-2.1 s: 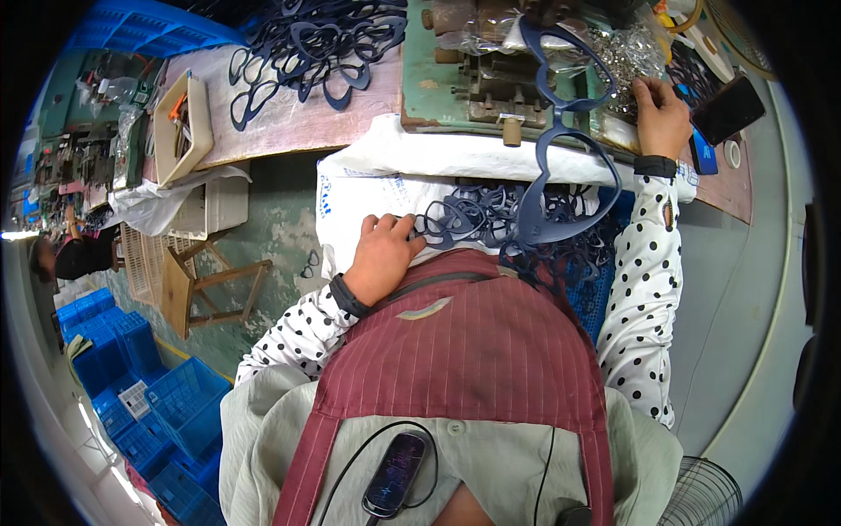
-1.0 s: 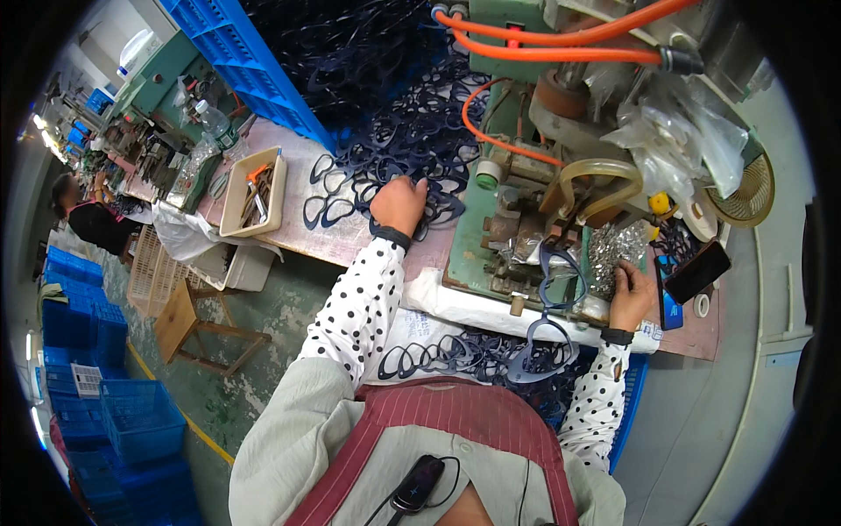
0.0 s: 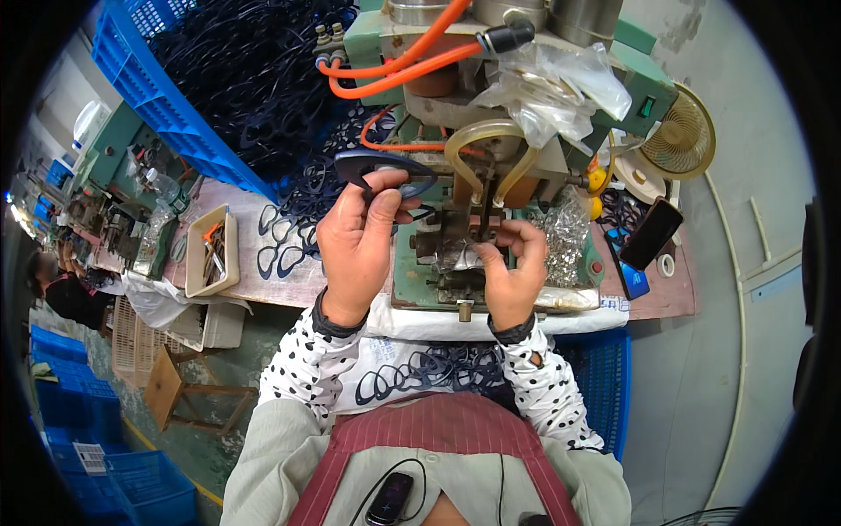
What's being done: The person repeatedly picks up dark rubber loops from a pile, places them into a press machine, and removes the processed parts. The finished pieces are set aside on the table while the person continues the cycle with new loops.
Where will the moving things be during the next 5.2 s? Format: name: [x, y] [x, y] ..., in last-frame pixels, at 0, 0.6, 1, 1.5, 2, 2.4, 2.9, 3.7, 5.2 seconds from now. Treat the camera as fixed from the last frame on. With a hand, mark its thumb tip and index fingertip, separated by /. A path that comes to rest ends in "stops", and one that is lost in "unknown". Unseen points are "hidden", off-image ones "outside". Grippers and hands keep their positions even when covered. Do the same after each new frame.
navy heart-shaped glasses frame: [386, 171] [491, 313] [488, 312] [490, 312] [488, 311] [488, 311] [488, 311] hidden hidden
navy heart-shaped glasses frame: hidden hidden hidden hidden [345, 262] [360, 262] [361, 274] [491, 313] [487, 312]
left hand: [390, 192]/[399, 178] [488, 328]/[509, 312] [488, 328]/[508, 309] [492, 326]/[511, 309] [372, 264]/[363, 262] [347, 250]/[346, 255] [362, 256]/[358, 259] [491, 331]/[507, 312] [373, 248]/[378, 246]
right hand: [478, 247]/[500, 227] [570, 238]/[580, 227] [565, 274]/[577, 262] [562, 268]/[571, 262] [574, 254]/[577, 251] [571, 256]/[574, 249] [494, 258]/[502, 234] [572, 238]/[587, 220] [556, 252]/[556, 242]

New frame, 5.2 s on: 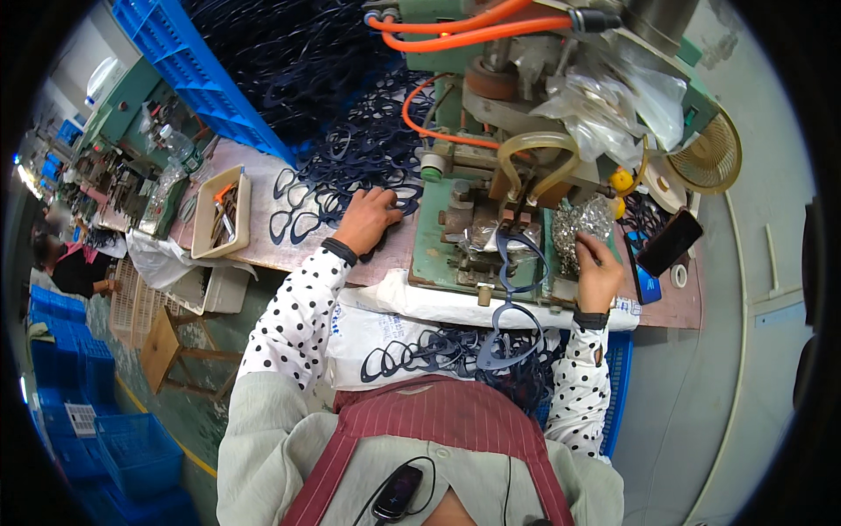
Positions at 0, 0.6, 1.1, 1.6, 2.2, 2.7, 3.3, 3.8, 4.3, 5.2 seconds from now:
navy heart-shaped glasses frame: [392, 204] [406, 225] [515, 298] [512, 299] [512, 297] [512, 297] [512, 297] hidden hidden hidden
navy heart-shaped glasses frame: hidden hidden hidden hidden hidden hidden [377, 209] [514, 301] stops
left hand: [391, 221]/[397, 219] [409, 224]/[412, 209] [508, 315]/[530, 298] [510, 313]/[529, 297] [410, 133]/[396, 142] [368, 200]/[367, 190] [384, 211]/[386, 194] [509, 314]/[536, 298] [511, 325]/[535, 302] [386, 213]/[387, 204]
right hand: [578, 245]/[579, 234] [514, 236]/[534, 212] [584, 227]/[602, 207] [572, 254]/[582, 252] [590, 251]/[592, 244] [583, 247]/[584, 239] [517, 233]/[542, 208] [590, 235]/[611, 218] [577, 253]/[581, 254] [586, 247]/[585, 242]

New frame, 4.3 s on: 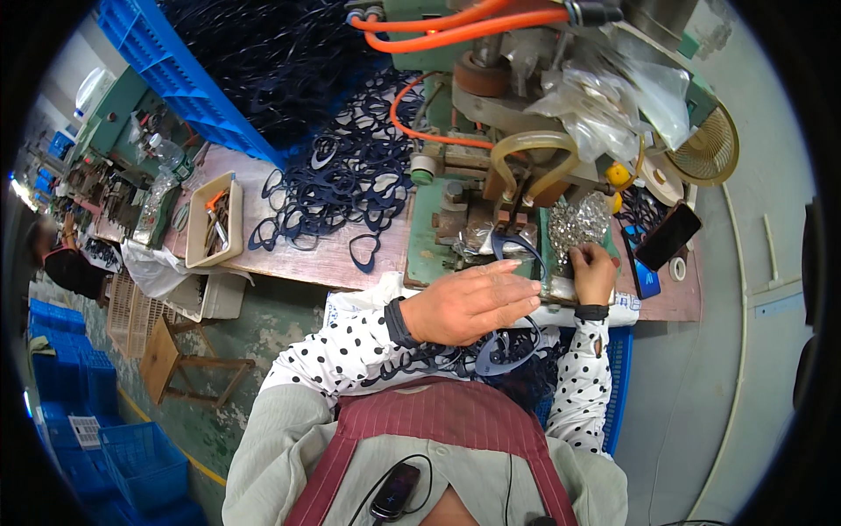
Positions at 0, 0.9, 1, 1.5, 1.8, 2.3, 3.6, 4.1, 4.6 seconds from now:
navy heart-shaped glasses frame: hidden [391, 201] [389, 200] [379, 203] [444, 272] [423, 234] [509, 301] stops
left hand: [509, 328]/[533, 304] [380, 216]/[381, 207] [377, 211]/[377, 202] [378, 210]/[382, 191] [448, 259]/[462, 242] [457, 229]/[464, 207] [389, 172]/[399, 166] [344, 189]/[346, 189] [367, 208]/[364, 202]
right hand: [575, 250]/[579, 251] [583, 244]/[583, 239] [579, 241]/[579, 235] [516, 239]/[534, 215] [515, 229]/[538, 201] [508, 230]/[543, 199] [591, 246]/[590, 244] [576, 250]/[582, 247] [590, 243]/[594, 240]

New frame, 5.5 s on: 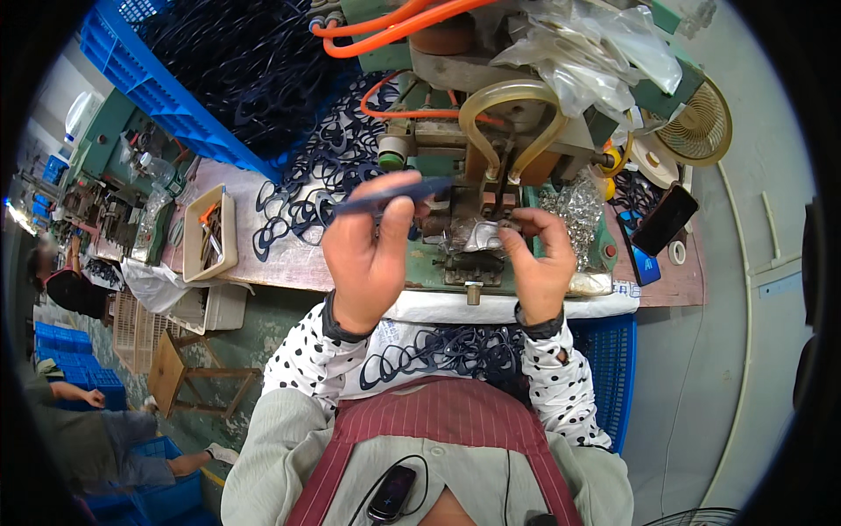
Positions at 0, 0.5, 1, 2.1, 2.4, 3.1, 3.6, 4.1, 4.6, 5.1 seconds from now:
navy heart-shaped glasses frame: [392, 196] [398, 156] [403, 154] [501, 298] [496, 298] [496, 298] [496, 298] hidden hidden hidden
navy heart-shaped glasses frame: hidden hidden hidden hidden hidden [331, 186] [322, 207] [397, 268] [403, 176] [447, 271]
left hand: [403, 197]/[409, 179] [404, 173]/[414, 159] [405, 172]/[413, 160] [496, 308]/[522, 296] [402, 265]/[413, 257] [461, 254]/[474, 251] [459, 259]/[467, 250] [402, 259]/[405, 242] [413, 178]/[420, 163] [463, 274]/[472, 252]
right hand: [503, 231]/[517, 214] [486, 223]/[520, 202] [493, 219]/[524, 192] [571, 242]/[577, 240] [577, 234]/[580, 232] [569, 233]/[570, 222] [502, 235]/[520, 206] [485, 224]/[514, 187] [489, 222]/[519, 187] [495, 221]/[527, 186]

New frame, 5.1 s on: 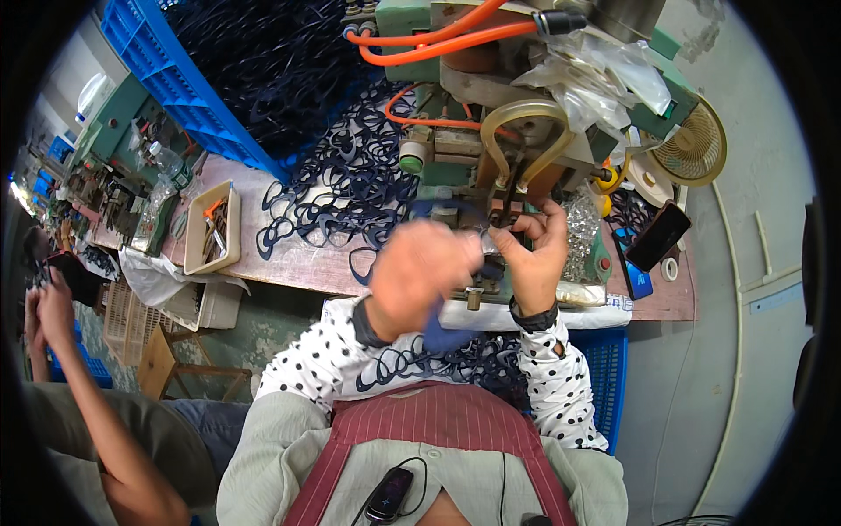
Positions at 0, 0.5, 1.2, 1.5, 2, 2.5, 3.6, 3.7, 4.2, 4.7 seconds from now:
navy heart-shaped glasses frame: [448, 274] [497, 301] [493, 301] [493, 301] [493, 301] [493, 301] hidden hidden hidden hidden
navy heart-shaped glasses frame: hidden hidden hidden hidden [366, 198] [390, 218] [498, 304] stops
left hand: [464, 275]/[474, 255] [494, 318]/[515, 300] [425, 252]/[426, 237] [391, 225]/[382, 220] [383, 199]/[379, 201] [387, 209]/[388, 195] [494, 323]/[517, 302] [481, 321]/[497, 299] [410, 195]/[398, 209] [375, 203]/[366, 193]
right hand: [495, 230]/[527, 198] [586, 246]/[594, 238] [579, 248]/[581, 247] [581, 247]/[581, 245] [556, 237]/[557, 229] [494, 237]/[514, 211] [572, 256]/[575, 256] [575, 254]/[579, 254] [582, 254]/[582, 250] [532, 245]/[534, 230]

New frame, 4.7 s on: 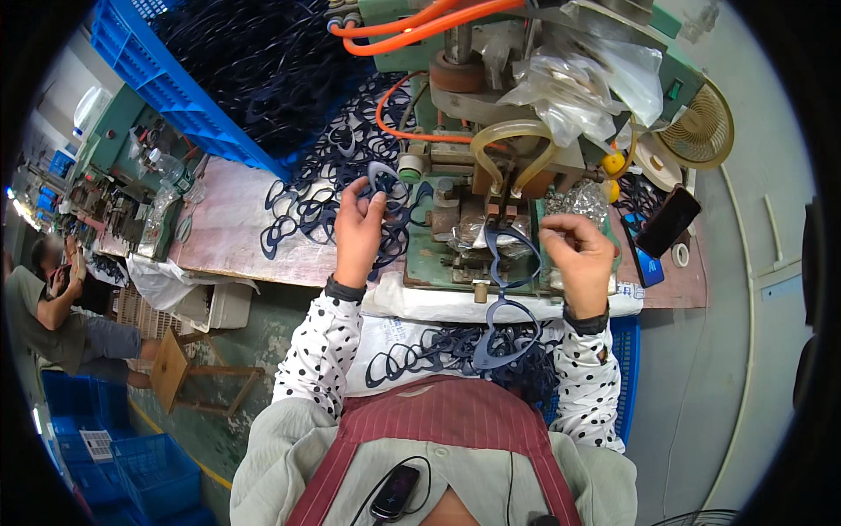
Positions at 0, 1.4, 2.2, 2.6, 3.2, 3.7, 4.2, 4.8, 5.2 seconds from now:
navy heart-shaped glasses frame: [377, 188] [510, 294] [507, 293] [507, 293] hidden hidden hidden hidden hidden
navy heart-shaped glasses frame: hidden hidden [340, 207] [342, 192] [473, 285] [507, 294] stops
left hand: [380, 196]/[370, 186] [502, 306]/[529, 294] [361, 210]/[350, 220] [350, 192]/[348, 187] [477, 292]/[491, 274] [507, 313]/[526, 291] [490, 317]/[505, 298] [375, 215]/[366, 210] [394, 187]/[391, 170]
right hand: [543, 234]/[544, 219] [577, 245]/[584, 245] [586, 237]/[588, 231] [537, 231]/[539, 213] [499, 220]/[530, 191] [595, 239]/[605, 230] [585, 241]/[587, 241] [591, 237]/[590, 233] [550, 230]/[552, 216]

